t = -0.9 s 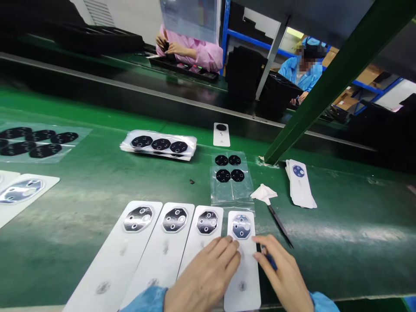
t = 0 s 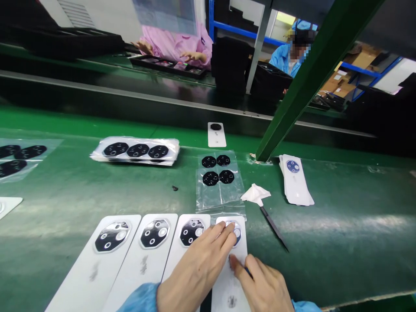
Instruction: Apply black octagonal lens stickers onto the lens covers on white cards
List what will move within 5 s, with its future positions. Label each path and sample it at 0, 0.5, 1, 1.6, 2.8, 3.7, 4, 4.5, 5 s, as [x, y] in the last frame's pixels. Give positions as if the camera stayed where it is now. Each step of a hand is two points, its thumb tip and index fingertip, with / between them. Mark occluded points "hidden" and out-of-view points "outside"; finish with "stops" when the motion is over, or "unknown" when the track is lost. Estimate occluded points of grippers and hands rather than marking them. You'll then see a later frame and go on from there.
white card with black octagonal lens cover: [231, 271] [231, 271] [231, 271] [231, 271] [231, 271] [231, 271] [231, 284] [148, 293] [106, 297]
blue protective lens film: [235, 232] [233, 234] [235, 235] [236, 252] outside hidden hidden hidden hidden
left hand: [212, 251]/[236, 232] [225, 219]/[233, 223] [224, 221]/[238, 226] [226, 250]/[238, 259] outside/[243, 306] outside outside outside/[112, 238] outside/[80, 242]
right hand: [245, 273]/[233, 258] [243, 276]/[232, 257] [239, 269]/[231, 254] [244, 271]/[233, 257] outside unknown

